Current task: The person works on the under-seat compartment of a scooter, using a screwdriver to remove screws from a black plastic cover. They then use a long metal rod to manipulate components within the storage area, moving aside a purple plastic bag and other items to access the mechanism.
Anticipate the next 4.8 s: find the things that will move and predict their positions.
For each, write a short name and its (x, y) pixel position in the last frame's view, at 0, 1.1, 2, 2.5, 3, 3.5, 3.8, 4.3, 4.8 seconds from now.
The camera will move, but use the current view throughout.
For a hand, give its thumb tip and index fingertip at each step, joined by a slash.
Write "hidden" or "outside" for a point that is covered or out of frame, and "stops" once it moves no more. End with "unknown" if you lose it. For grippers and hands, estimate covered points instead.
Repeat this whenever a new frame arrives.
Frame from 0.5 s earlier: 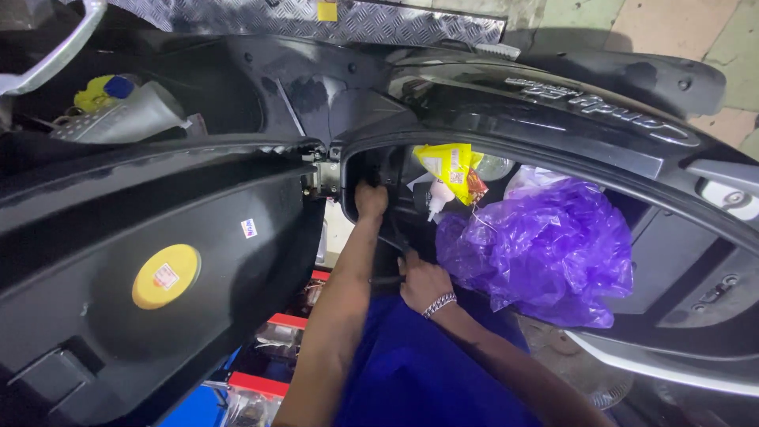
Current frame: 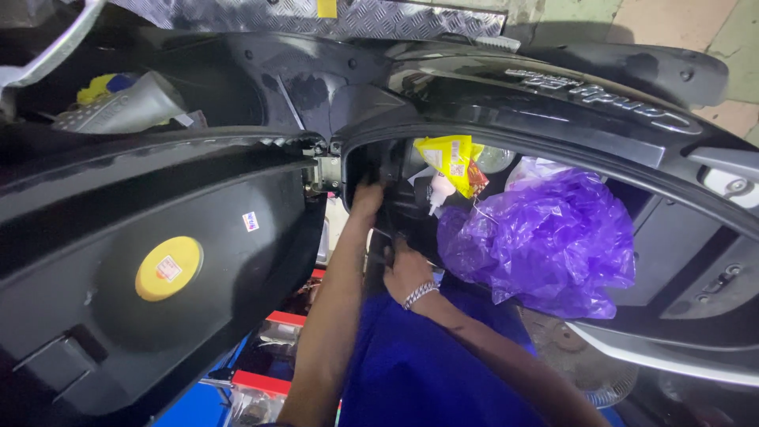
metal T-handle wrench: (387, 228) (350, 230) (352, 222) (353, 226) (346, 223) (343, 218) (338, 223) (355, 219) (341, 232)
left hand: (382, 186)/(378, 181) (365, 271)/(359, 260) (367, 249)/(337, 263) (357, 264)/(328, 259) (367, 269)/(331, 248) (335, 258)/(315, 265) (362, 247)/(317, 242) (359, 259)/(327, 269) (365, 271)/(359, 266)
right hand: (384, 258)/(394, 237) (343, 204)/(344, 192) (348, 199)/(351, 199) (347, 198)/(349, 198) (344, 188)/(343, 187) stops

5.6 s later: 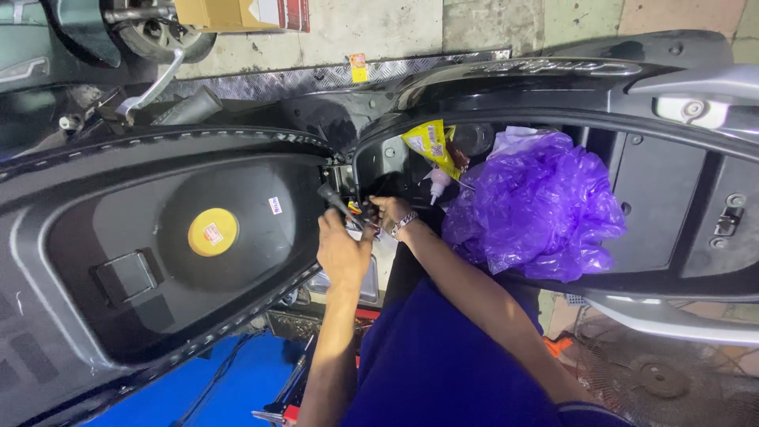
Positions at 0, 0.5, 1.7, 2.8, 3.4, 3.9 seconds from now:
metal T-handle wrench: (355, 216) (366, 219) (362, 293) (337, 315) (334, 332) (263, 409)
purple plastic bag: (533, 206) (533, 206) (533, 206) (498, 223) (519, 217) (519, 217)
left hand: (371, 229)/(341, 220) (366, 211)/(367, 222) (361, 322)/(354, 312) (314, 347)/(309, 344) (324, 354)/(319, 350) (235, 405)/(227, 395)
right hand: (366, 199)/(366, 199) (372, 192)/(375, 197) (421, 287)/(436, 278) (469, 234)/(467, 226) (434, 277)/(453, 236) (346, 331)/(352, 331)

